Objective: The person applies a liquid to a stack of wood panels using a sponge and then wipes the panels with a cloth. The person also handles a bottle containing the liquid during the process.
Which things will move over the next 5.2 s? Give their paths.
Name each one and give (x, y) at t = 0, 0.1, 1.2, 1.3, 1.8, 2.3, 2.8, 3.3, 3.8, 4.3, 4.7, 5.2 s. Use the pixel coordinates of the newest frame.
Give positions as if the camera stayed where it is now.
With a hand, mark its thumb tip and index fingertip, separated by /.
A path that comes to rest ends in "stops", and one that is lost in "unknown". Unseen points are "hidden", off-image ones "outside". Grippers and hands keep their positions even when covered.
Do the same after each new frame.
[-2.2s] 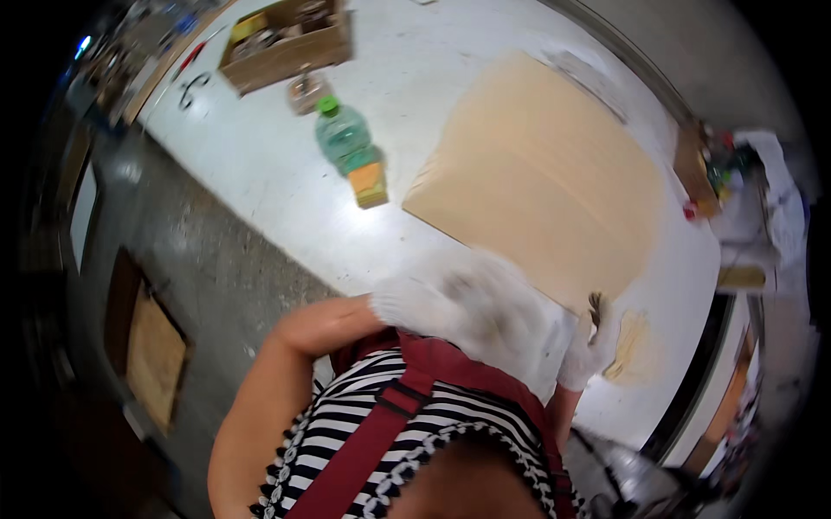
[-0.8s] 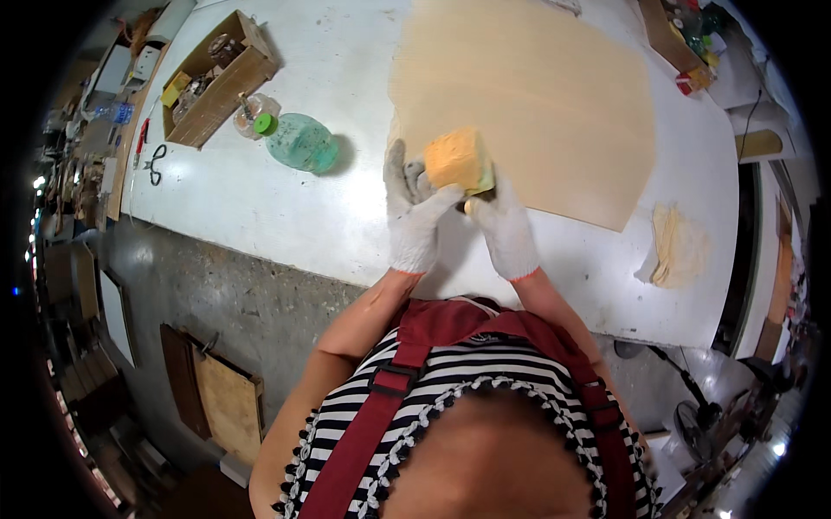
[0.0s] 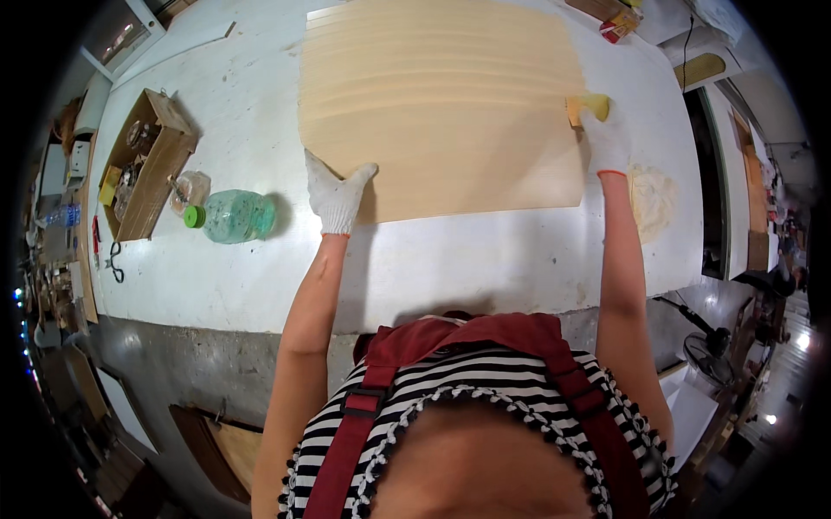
yellow-orange sponge: (587, 109) (570, 100) (607, 105) (562, 90) (283, 91) (634, 103) (304, 73) (480, 51) (304, 52) (619, 77) (441, 25) (335, 27)
stack of thin wood panels: (441, 106) (435, 109) (452, 106) (442, 109) (460, 107) (446, 114) (453, 107) (439, 109) (453, 105) (439, 109) stops
left hand: (373, 167)/(317, 145) (373, 170)/(319, 145) (377, 163)/(343, 137) (372, 160)/(334, 135) (375, 163)/(329, 139) (368, 167)/(329, 143) (374, 163)/(336, 138) (366, 167)/(327, 141) (374, 164)/(341, 141) (361, 166)/(338, 146) (371, 164)/(333, 135) (367, 168)/(334, 143)
right hand: (588, 105)/(603, 97) (564, 99)/(579, 92) (609, 99)/(619, 98) (554, 89)/(569, 84) (287, 102)/(293, 75) (619, 98)/(631, 99) (303, 90)/(318, 83) (478, 64)/(489, 55) (311, 62)/(316, 47) (610, 71)/(619, 74) (434, 37)/(441, 37) (334, 33)/(347, 23)

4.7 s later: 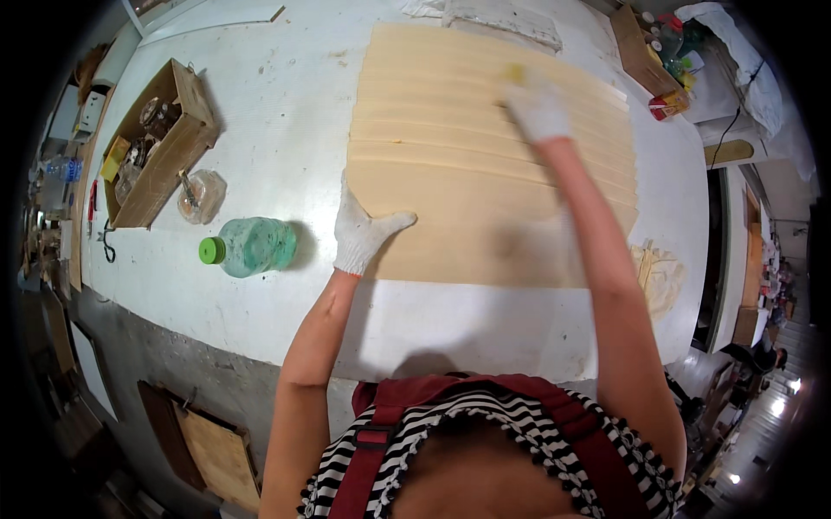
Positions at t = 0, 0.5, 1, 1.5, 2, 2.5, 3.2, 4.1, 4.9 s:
yellow-orange sponge: (514, 78) (403, 50) (648, 117) (312, 57) (647, 106) (467, 21) (621, 82) (303, 45) (375, 74)
right hand: (504, 89)/(508, 88) (400, 56)/(415, 47) (648, 110)/(655, 117) (314, 55)/(324, 49) (634, 99)/(644, 104) (456, 32)/(468, 37) (612, 79)/(618, 87) (300, 47)/(315, 43) (382, 88)/(389, 75)

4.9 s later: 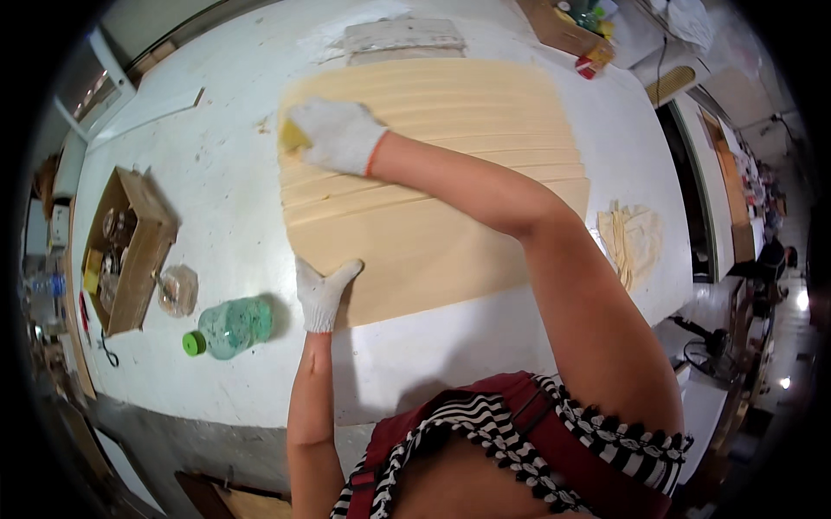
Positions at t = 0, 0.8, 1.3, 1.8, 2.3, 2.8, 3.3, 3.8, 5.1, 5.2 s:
yellow-orange sponge: (293, 134) (564, 114) (541, 136) (512, 157) (590, 166) (258, 204) (278, 182) (409, 99) (496, 77) (389, 59)
stack of thin wood panels: (435, 184) (446, 181) (442, 183) (441, 185) (431, 190) (430, 189) (408, 183) (388, 187) (385, 173) (391, 171)
left hand: (356, 264)/(325, 242) (356, 258)/(323, 234) (350, 259)/(318, 231) (351, 258)/(319, 232) (360, 258)/(332, 231) (378, 249)/(318, 209) (364, 251)/(321, 203) (372, 253)/(324, 202) (365, 263)/(316, 206) (368, 264)/(312, 206)
right hand: (303, 146)/(308, 130) (559, 117)/(562, 106) (541, 143)/(548, 122) (515, 178)/(518, 143) (581, 166)/(587, 157) (267, 219)/(273, 195) (274, 203)/(287, 182) (395, 110)/(410, 109) (483, 62)/(491, 69) (384, 69)/(399, 67)

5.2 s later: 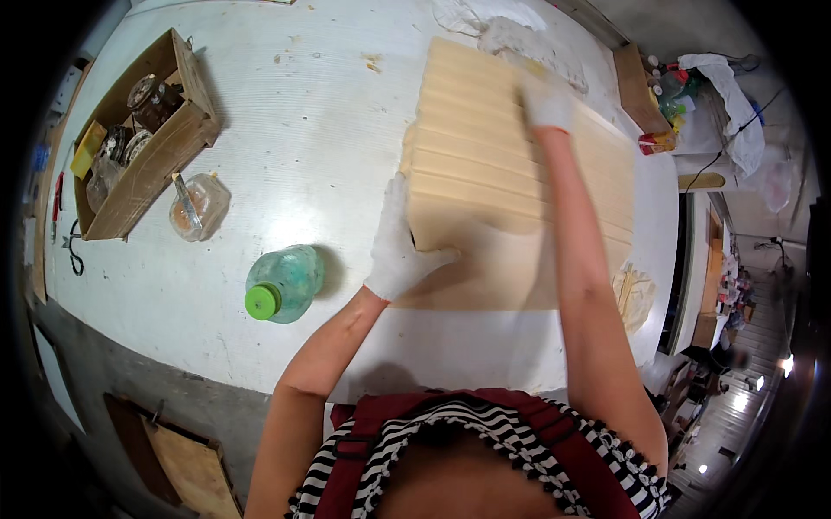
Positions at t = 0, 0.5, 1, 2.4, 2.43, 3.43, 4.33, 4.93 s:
yellow-orange sponge: (525, 67) (594, 111) (446, 21) outside outside (615, 138) (557, 296) (278, 338)
left hand: (455, 252)/(421, 175) (454, 247)/(431, 176) (458, 248)/(421, 173) (451, 252)/(403, 180) (453, 253)/(406, 180) (420, 248)/(401, 217) (560, 320)/(540, 279) (297, 346)/(249, 336)
right hand: (519, 76)/(526, 78) (597, 100)/(604, 98) (453, 24)/(455, 20) outside outside (611, 144)/(617, 135) (572, 314)/(577, 281) (639, 286)/(642, 280)

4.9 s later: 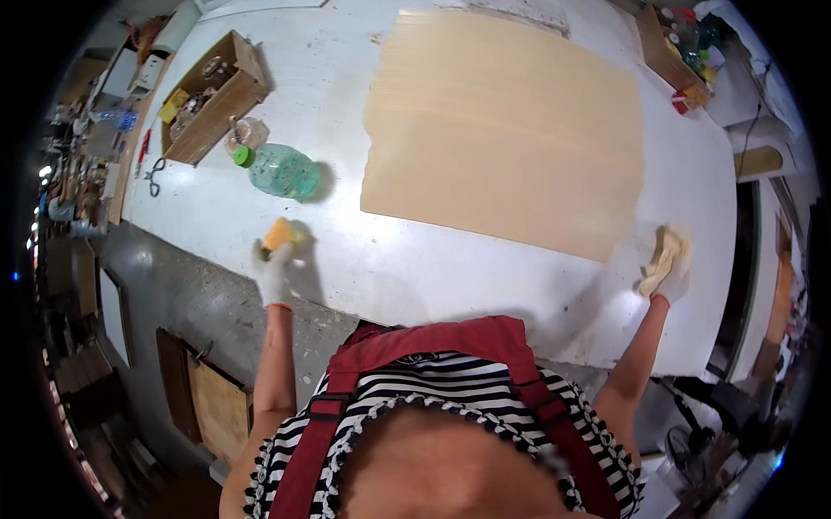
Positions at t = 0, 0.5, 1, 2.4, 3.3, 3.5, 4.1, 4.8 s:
yellow-orange sponge: (282, 239) (245, 208) stops
cream-colored cloth: (666, 259) (618, 167) (437, 99) (627, 90) (637, 79) (596, 53) (358, 32) (675, 124)
left hand: (290, 241)/(263, 237) (303, 231)/(271, 214) (422, 172)/(401, 125) (417, 149)/(395, 107) (415, 148)/(394, 106) (414, 149)/(392, 106) (409, 149)/(398, 117) (389, 153)/(386, 134)
right hand: (678, 257)/(683, 253) (614, 171)/(636, 156) (429, 129)/(443, 102) (625, 91)/(632, 95) (622, 68)/(639, 70) (580, 46)/(603, 49) (348, 19)/(369, 23) (669, 100)/(672, 109)

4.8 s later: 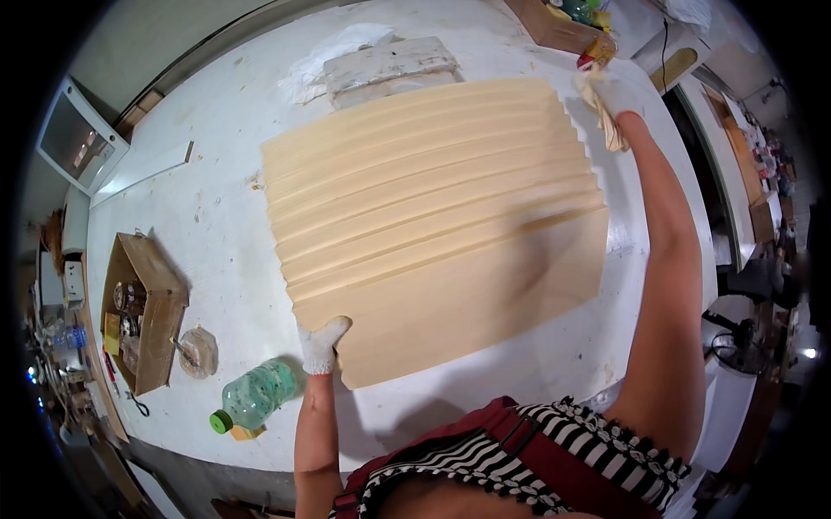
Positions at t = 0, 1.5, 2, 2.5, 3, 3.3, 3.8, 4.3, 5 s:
cream-colored cloth: (599, 101) (602, 108) (566, 117) (522, 127) (229, 287) (525, 114) (296, 175) (519, 117) (236, 227)
stack of thin wood panels: (435, 223) (438, 221) (444, 217) (425, 231) (430, 232) (418, 234) (432, 226) (422, 227) (419, 232)
left hand: (341, 320)/(324, 295) (332, 316)/(311, 292) (329, 318)/(312, 295) (346, 314)/(331, 285) (348, 308)/(329, 277) (354, 311)/(324, 269) (355, 309)/(326, 270) (359, 308)/(319, 262) (352, 312)/(316, 268)
right hand: (583, 79)/(586, 84) (570, 80)/(571, 82) (576, 115)/(576, 103) (486, 144)/(509, 133) (280, 232)/(261, 218) (533, 112)/(527, 95) (285, 174)/(293, 159) (512, 109)/(504, 88) (250, 208)/(246, 181)

